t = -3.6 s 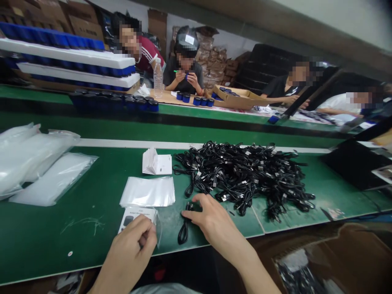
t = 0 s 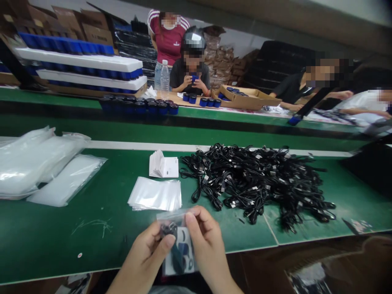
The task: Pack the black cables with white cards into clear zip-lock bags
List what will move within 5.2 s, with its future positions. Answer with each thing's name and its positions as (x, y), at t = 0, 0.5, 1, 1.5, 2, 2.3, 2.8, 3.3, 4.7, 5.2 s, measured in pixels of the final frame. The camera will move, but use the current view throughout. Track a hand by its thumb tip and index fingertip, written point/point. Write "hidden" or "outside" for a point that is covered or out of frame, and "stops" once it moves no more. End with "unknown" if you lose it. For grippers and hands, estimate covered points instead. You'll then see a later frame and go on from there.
coiled black cable: (174, 246) (171, 256) (166, 252) (169, 254) (172, 260) hidden hidden hidden hidden hidden
clear zip-lock bag with card: (178, 243) (172, 244) (170, 250) (172, 253) (174, 260) (172, 261) outside hidden hidden hidden
stack of clear zip-lock bags: (156, 194) (156, 194) (156, 194) (156, 194) (156, 194) (156, 194) (156, 194) (156, 194) (153, 201) (153, 202)
left hand: (174, 233)/(178, 222) (167, 230)/(175, 236) (162, 229)/(165, 240) (161, 238)/(163, 245) (168, 243)/(169, 248) (168, 241)/(169, 251) (79, 283)/outside (51, 269)/(62, 256) (152, 219)/(154, 206) (146, 208)/(145, 183)
right hand: (186, 215)/(183, 224) (176, 234)/(169, 237) (186, 225)/(184, 234) (182, 233)/(181, 244) (179, 239)/(177, 252) (179, 242)/(175, 254) (164, 238)/(161, 229) (163, 214)/(156, 216) (164, 213)/(160, 201) (165, 216)/(157, 203)

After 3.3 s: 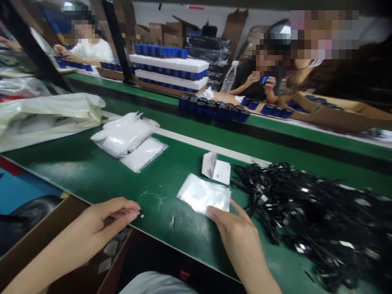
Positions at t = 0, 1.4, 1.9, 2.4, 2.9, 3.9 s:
stack of clear zip-lock bags: (204, 196) (204, 196) (201, 197) (202, 207) (187, 191) (210, 197)
left hand: (136, 213)/(138, 207) (205, 213)/(205, 201) (198, 200)/(198, 175) (207, 207)/(197, 201) (192, 197)/(196, 196) (201, 211)/(212, 190)
right hand: (216, 214)/(206, 211) (217, 213)/(215, 199) (212, 215)/(207, 199) (224, 224)/(217, 204) (205, 230)/(214, 201) (248, 222)/(238, 222)

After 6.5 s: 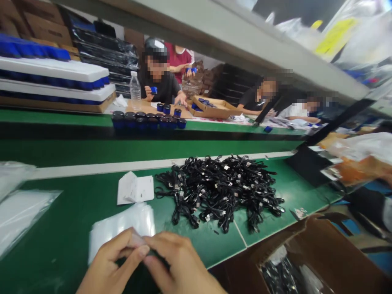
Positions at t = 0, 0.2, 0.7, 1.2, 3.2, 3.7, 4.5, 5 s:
clear zip-lock bag: (141, 234) (141, 240) (144, 223) (162, 221) (152, 232) (153, 231) (148, 242) (146, 242)
white printed card: hidden hidden hidden hidden hidden hidden (127, 186) (142, 213)
right hand: (143, 261)/(133, 252) (151, 253)/(137, 255) (155, 242)/(144, 255) (152, 239)/(148, 250) (166, 241)/(163, 250) (163, 241)/(162, 251) (121, 185)/(134, 183) (151, 204)/(154, 215)

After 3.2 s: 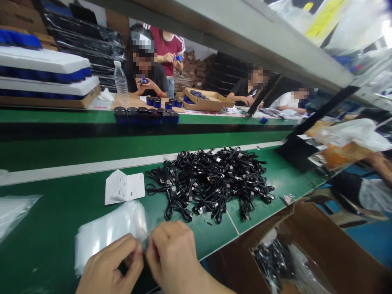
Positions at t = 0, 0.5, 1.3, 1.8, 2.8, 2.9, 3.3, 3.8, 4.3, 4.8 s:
clear zip-lock bag: (141, 231) (142, 230) (137, 241) (135, 241) (122, 230) (122, 230) (132, 217) (131, 219) (120, 229) (119, 247)
white printed card: hidden hidden (114, 186) (129, 213) (154, 224) (132, 265) (142, 252) (142, 240) (136, 233) (112, 250)
right hand: (156, 238)/(153, 248) (153, 239)/(152, 248) (105, 185)/(121, 182) (138, 203)/(143, 213) (159, 223)/(160, 230) (150, 256)/(142, 269) (138, 253)/(130, 266) (147, 244)/(139, 253) (150, 245)/(142, 260) (139, 244)/(135, 251)

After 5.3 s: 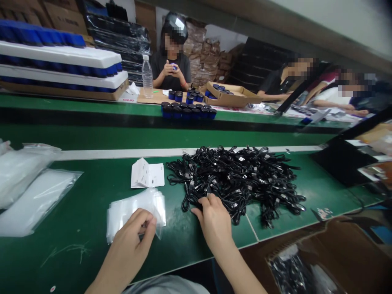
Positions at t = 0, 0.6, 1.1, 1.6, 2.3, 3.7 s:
clear zip-lock bag: (149, 219) (152, 212) (149, 209) (157, 233) (158, 240) (157, 236)
white printed card: (145, 225) (149, 218) (147, 209) (155, 235) (157, 245) (157, 241)
coiled black cable: (200, 204) (162, 230) (163, 224) (159, 232) (160, 244) (159, 239)
left hand: (156, 219)/(153, 232) (154, 224)/(157, 229) (155, 234)/(159, 238) (164, 242)/(164, 225) (152, 221)/(160, 224) (149, 221)/(153, 225)
right hand: (197, 205)/(200, 204) (164, 232)/(155, 242) (173, 232)/(159, 234) (165, 233)/(171, 243) (175, 221)/(170, 226) (170, 219)/(168, 228)

